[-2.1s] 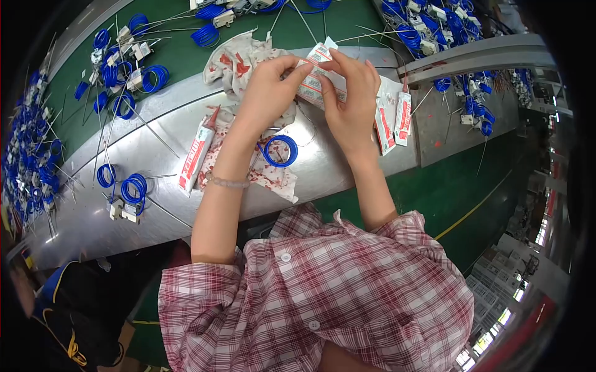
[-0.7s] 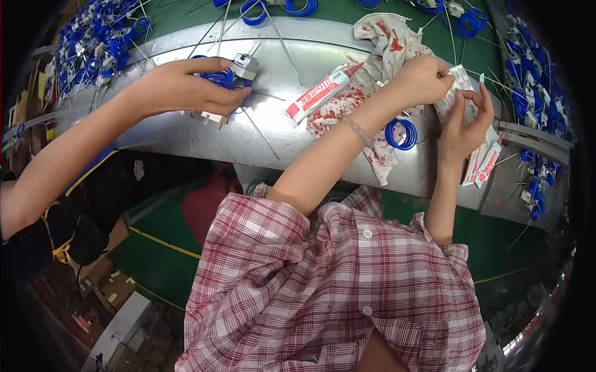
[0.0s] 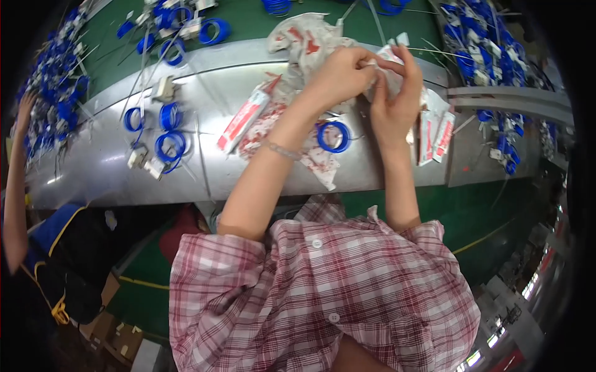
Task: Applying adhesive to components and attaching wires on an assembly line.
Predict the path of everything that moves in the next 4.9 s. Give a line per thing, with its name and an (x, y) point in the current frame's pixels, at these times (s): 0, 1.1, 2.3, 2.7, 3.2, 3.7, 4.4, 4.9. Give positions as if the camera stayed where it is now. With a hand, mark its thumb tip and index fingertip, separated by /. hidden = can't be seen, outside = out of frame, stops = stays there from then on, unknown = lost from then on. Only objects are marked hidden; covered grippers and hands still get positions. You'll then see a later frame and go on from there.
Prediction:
thermostat with blue coiled wire: (327, 134) (327, 134) (327, 134) (327, 134) (328, 123) (339, 132) (247, 146) (242, 153)
small red-edged sticker label: hidden hidden hidden hidden (413, 99) (406, 119) (241, 165) (256, 159)
small red-edged sticker label: hidden hidden hidden hidden (430, 76) (426, 69) (227, 83) hidden
small red-edged sticker label: (402, 39) (408, 47) (409, 55) (429, 45) (458, 71) (460, 57) hidden hidden
left hand: (376, 69)/(378, 63) (377, 62)/(371, 64) (377, 63)/(371, 65) (374, 64)/(368, 64) (309, 117)/(313, 89) (329, 154)/(315, 111) (247, 180)/(216, 131) (237, 182)/(214, 133)
right hand: (384, 73)/(403, 48) (387, 73)/(407, 54) (382, 81)/(409, 60) (390, 79)/(428, 52) (421, 104)/(456, 78) (415, 122)/(455, 69) (238, 159)/(299, 26) (275, 153)/(335, 49)

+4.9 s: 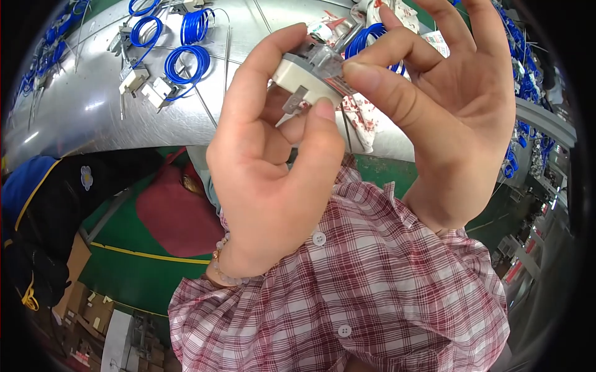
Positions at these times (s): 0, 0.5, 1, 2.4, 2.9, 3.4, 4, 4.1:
thermostat with blue coiled wire: (331, 70) (334, 72) (332, 71) (330, 60) (349, 69) (354, 64) (345, 72) (340, 71)
small red-edged sticker label: (342, 85) (341, 85) (341, 80) (325, 66) (321, 72) (372, 49) hidden hidden
left hand: (327, 104)/(297, 33) (330, 106)/(304, 36) (329, 103)/(305, 30) (304, 64)/(289, 28) (274, 43)/(301, 22) (354, 105)/outside (370, 104)/outside (368, 104)/outside
right hand: (412, 75)/(458, 12) (424, 81)/(462, 22) (390, 70)/(439, 14) (364, 9)/outside outside outside (383, 29)/outside (378, 29)/outside

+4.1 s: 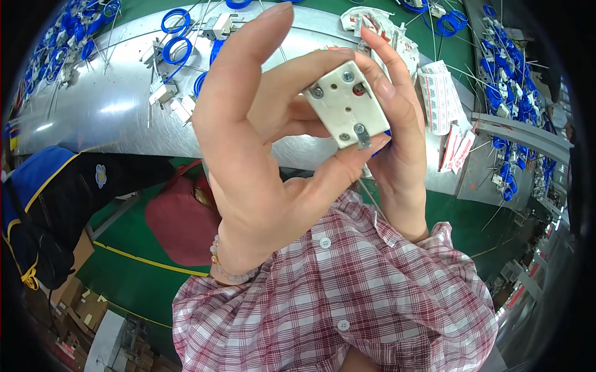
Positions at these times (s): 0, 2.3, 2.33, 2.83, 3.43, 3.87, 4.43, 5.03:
thermostat with blue coiled wire: (348, 107) (190, 63) (190, 62) (279, 12) (379, 77) (385, 78) (395, 84) (395, 82)
small red-edged sticker label: hidden hidden hidden hidden (390, 105) (396, 107) (404, 112) (412, 102)
small red-edged sticker label: hidden (358, 38) (349, 37) outside (392, 5) (392, 8) (399, 15) (397, 13)
small red-edged sticker label: hidden (407, 26) (404, 25) outside (438, 14) (433, 17) (435, 24) (431, 21)
left hand: (367, 136)/(291, 10) (218, 78)/(197, 66) (217, 77)/(195, 65) (329, 123)/(298, 62) (393, 133)/(384, 78) (399, 131)/(391, 80) (402, 133)/(397, 90) (401, 131)/(398, 88)
right hand: (378, 77)/(364, 35) (363, 90)/(404, 35) (358, 89)/(402, 33) (360, 55)/outside (423, 73)/(436, 25) (424, 75)/(434, 27) (427, 85)/(435, 33) (427, 82)/(434, 32)

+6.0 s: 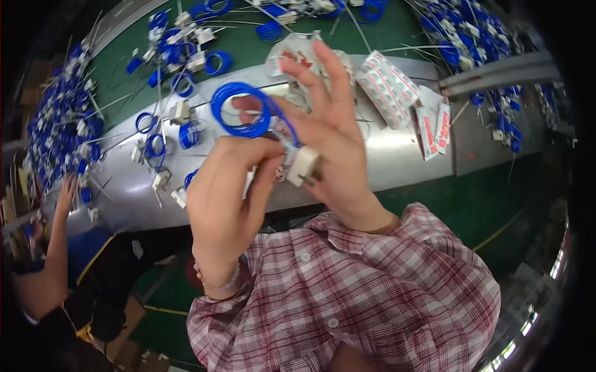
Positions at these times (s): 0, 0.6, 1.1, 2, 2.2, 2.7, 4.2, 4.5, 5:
thermostat with blue coiled wire: (272, 136) (261, 135) (260, 132) (251, 138) (250, 128) (324, 108) (383, 96) (250, 85) (187, 121)
small red-edged sticker label: (275, 65) (263, 71) (273, 64) hidden hidden hidden (443, 25) (416, 24) (236, 77)
small red-edged sticker label: (317, 36) (299, 38) (313, 39) hidden hidden hidden (484, 45) (481, 19) hidden
left hand: (272, 162)/(269, 147) (269, 165)/(264, 153) (261, 156)/(251, 149) (251, 164)/(244, 155) (253, 162)/(246, 148) (306, 119)/(301, 112) (343, 125)/(330, 72) (278, 125)/(260, 95) (198, 157)/(150, 116)
right hand: (288, 123)/(316, 46) (282, 114)/(303, 48) (281, 117)/(317, 48) (266, 145)/(330, 61) (269, 131)/(330, 50) (347, 116)/(425, 61) (432, 105)/(473, 49) (284, 76)/outside unknown

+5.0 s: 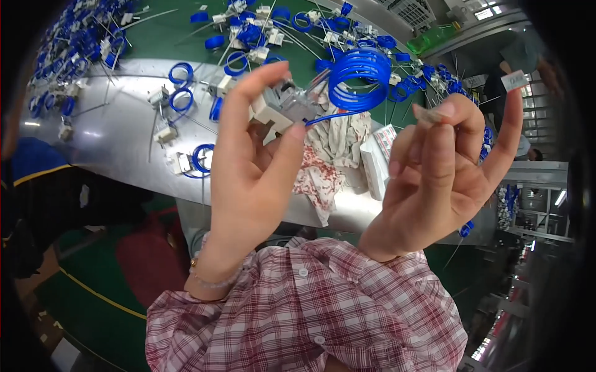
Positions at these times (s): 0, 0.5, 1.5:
thermostat with blue coiled wire: (315, 98) (326, 119) hidden
small red-edged sticker label: (426, 114) (350, 131) (345, 131)
small red-edged sticker label: (514, 80) (421, 61) (408, 75)
left hand: (299, 128)/(281, 69) (309, 147)/(295, 82) unknown
right hand: (449, 134)/(506, 91) (359, 138)/(420, 68) (359, 140)/(402, 79)

